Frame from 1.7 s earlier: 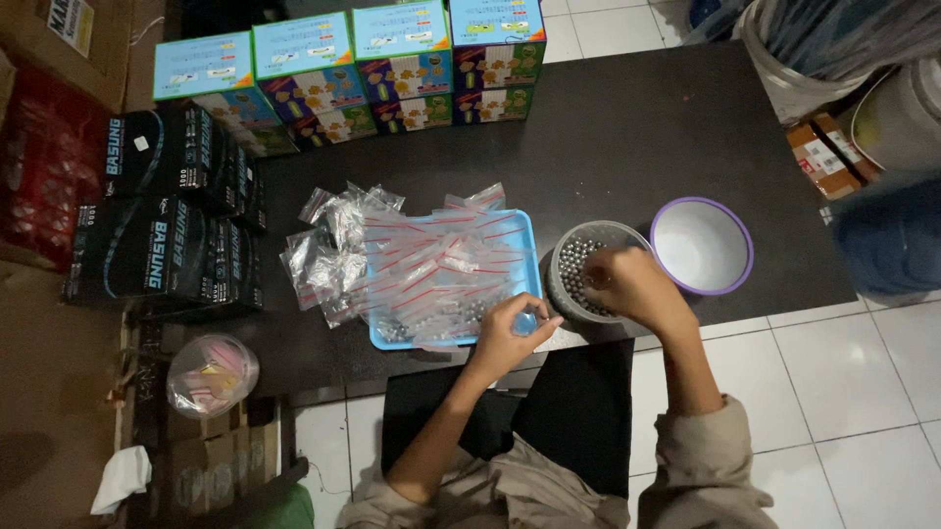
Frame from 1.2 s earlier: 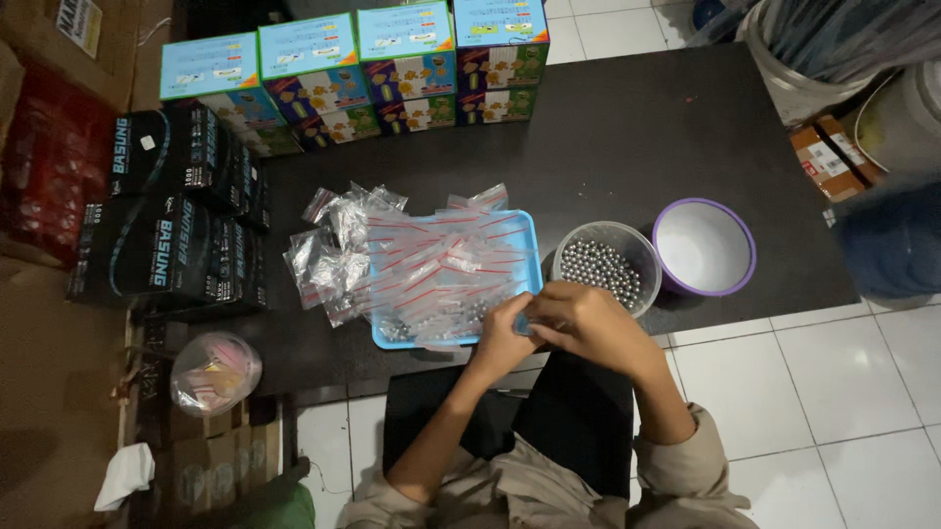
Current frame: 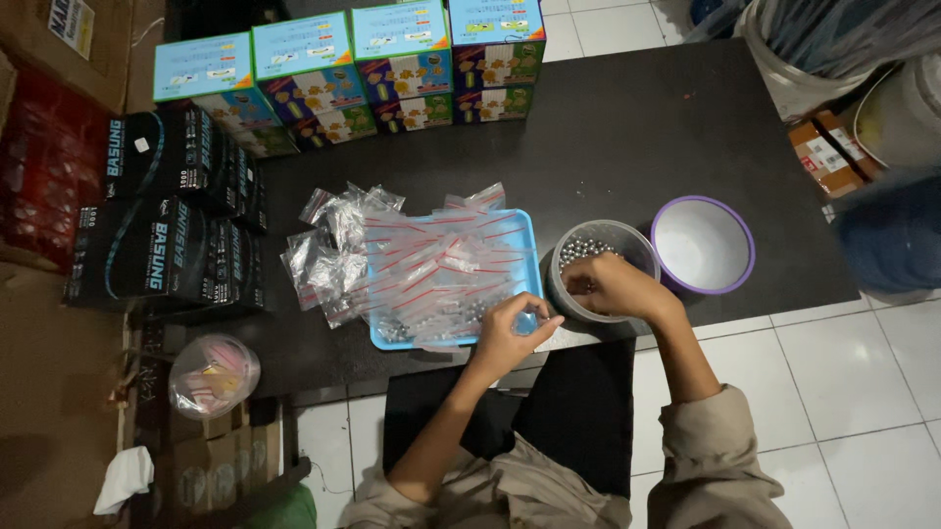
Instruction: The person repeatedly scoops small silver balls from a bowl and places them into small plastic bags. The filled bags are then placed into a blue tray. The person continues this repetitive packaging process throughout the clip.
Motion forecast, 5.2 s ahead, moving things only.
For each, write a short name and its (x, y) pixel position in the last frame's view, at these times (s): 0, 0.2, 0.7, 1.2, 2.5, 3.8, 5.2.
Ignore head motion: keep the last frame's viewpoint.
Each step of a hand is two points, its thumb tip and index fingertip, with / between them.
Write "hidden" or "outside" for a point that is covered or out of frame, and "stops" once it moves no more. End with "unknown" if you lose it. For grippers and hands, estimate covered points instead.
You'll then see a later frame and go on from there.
small clear zip bag: (526, 322) (528, 322) (527, 321) (525, 319) (519, 321) (309, 293) (318, 278)
left hand: (562, 320)/(548, 316) (563, 320)/(548, 318) (560, 322)/(545, 316) (552, 319)/(541, 312) (515, 317)/(513, 296) (334, 326)/(318, 306) (430, 351)/(438, 352)
right hand: (573, 307)/(575, 297) (577, 304)/(571, 294) (564, 310)/(563, 295) (537, 297)/(537, 292) (529, 322)/(534, 313) (485, 320)/(495, 294) (474, 355)/(473, 327)

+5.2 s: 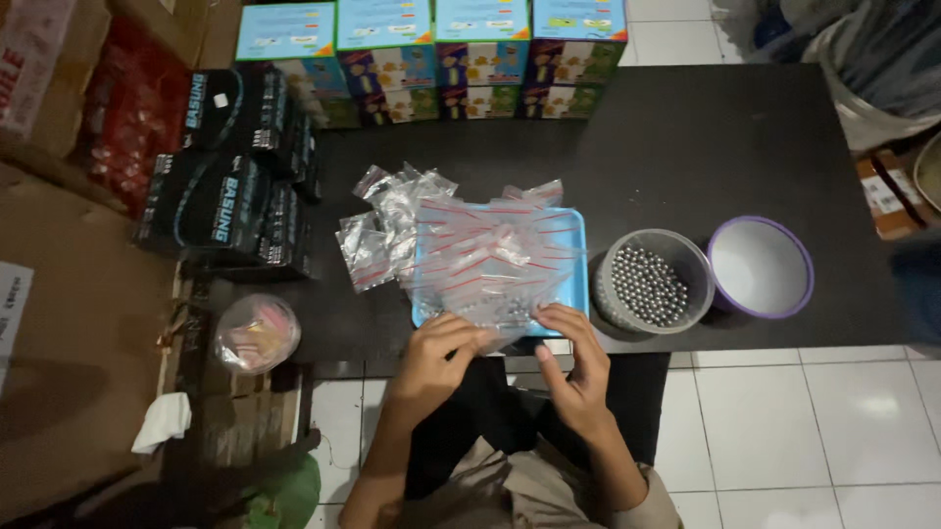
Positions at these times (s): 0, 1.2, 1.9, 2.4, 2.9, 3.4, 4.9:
small clear zip bag: (497, 335) (577, 368) (599, 358) (598, 340) (587, 312) stops
left hand: (489, 337)/(497, 339) (583, 385)/(556, 387) (628, 389)/(612, 366) (641, 349)/(616, 338) (621, 306)/(604, 306) stops
right hand: (537, 346)/(539, 319) (582, 399)/(578, 387) (634, 356)/(635, 351) (641, 318)/(631, 309) (636, 317)/(630, 311) (643, 315)/(634, 307) (635, 318)/(623, 307)

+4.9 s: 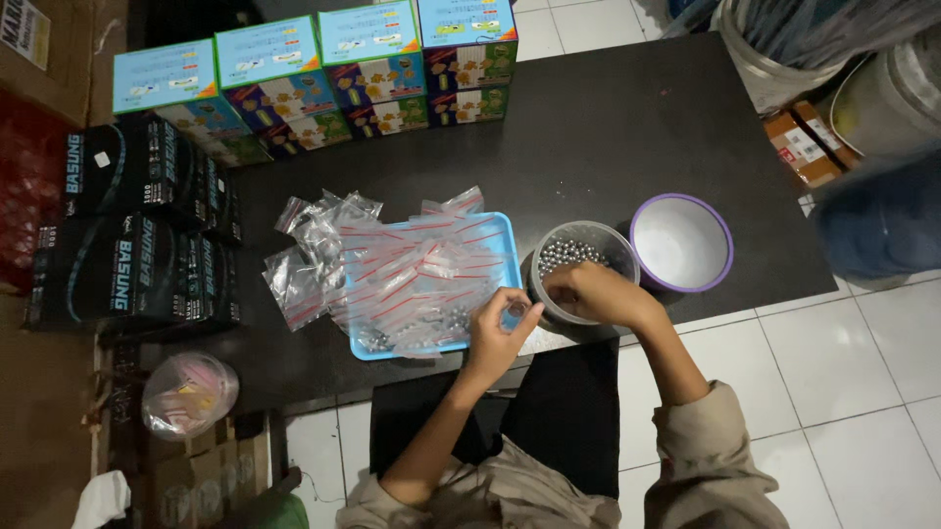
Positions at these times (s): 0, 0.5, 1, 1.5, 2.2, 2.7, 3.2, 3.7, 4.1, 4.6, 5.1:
right hand: (564, 312)/(552, 302) (559, 310)/(548, 295) (556, 310)/(550, 294) (554, 297)/(549, 285) (515, 314)/(518, 301) (563, 308)/(550, 293) (561, 313)/(551, 298) (562, 318)/(557, 311) (563, 307)/(559, 303) (521, 315)/(517, 310) (578, 311)/(588, 301)

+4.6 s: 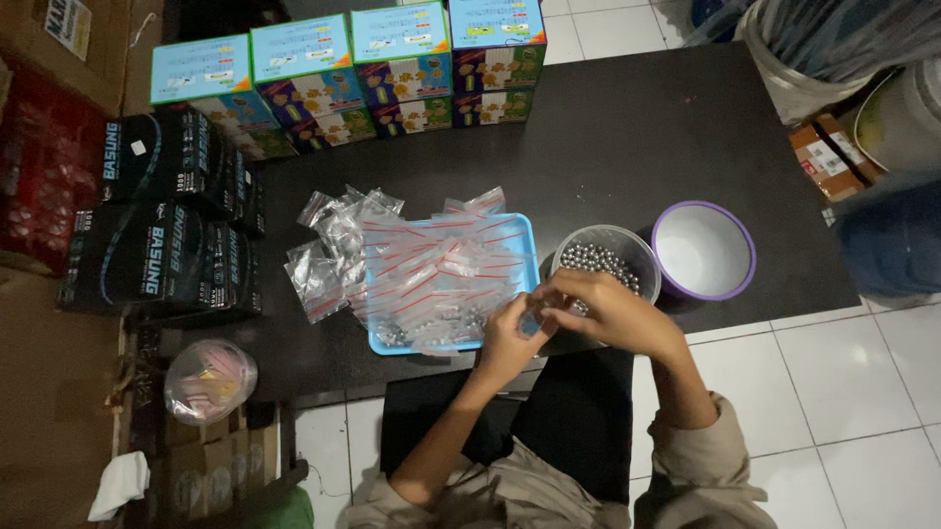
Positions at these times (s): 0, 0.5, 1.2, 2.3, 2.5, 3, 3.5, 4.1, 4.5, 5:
small clear zip bag: (529, 320) (529, 323) (518, 321) (516, 315) (524, 311) (509, 314) (485, 311) (465, 316) (464, 323) (474, 331)
left hand: (556, 312)/(542, 312) (563, 317)/(548, 314) (543, 305)/(540, 313) (537, 313)/(536, 299) (526, 301)/(535, 294) (485, 281)/(514, 273) (469, 304)/(485, 301) (447, 310)/(458, 296) (451, 315)/(457, 316) (489, 321)/(491, 314)
right hand: (544, 315)/(541, 311) (598, 315)/(608, 305) (612, 314)/(619, 301) (512, 306)/(518, 306) (537, 282)/(535, 296) (502, 329)/(511, 303) (488, 328)/(507, 296) (486, 320)/(498, 301) (494, 307)/(490, 305) (505, 316)/(498, 317)

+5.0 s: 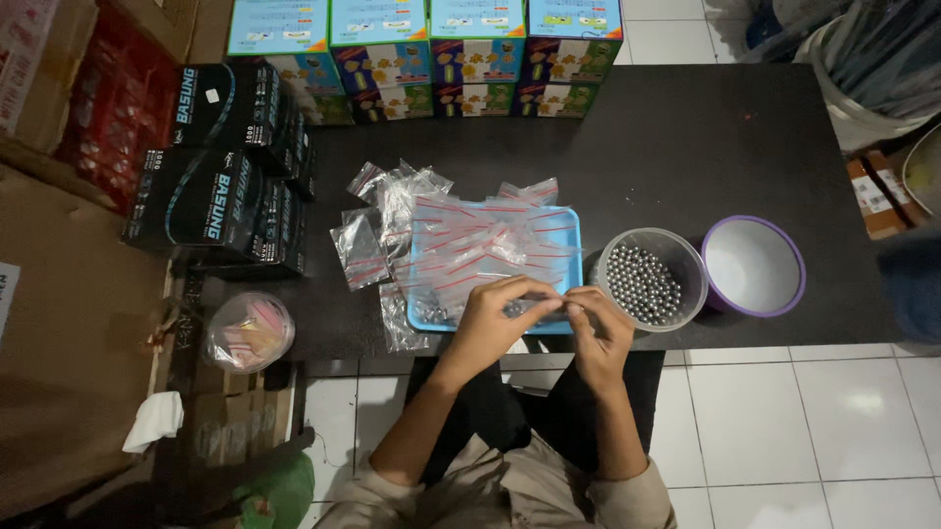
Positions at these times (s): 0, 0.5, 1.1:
small clear zip bag: (544, 309) (552, 312) (504, 307)
left hand: (559, 301)/(561, 295) (547, 297)/(561, 296) (456, 324)/(453, 298)
right hand: (568, 300)/(559, 301) (579, 298)/(570, 300) (561, 307)/(578, 268)

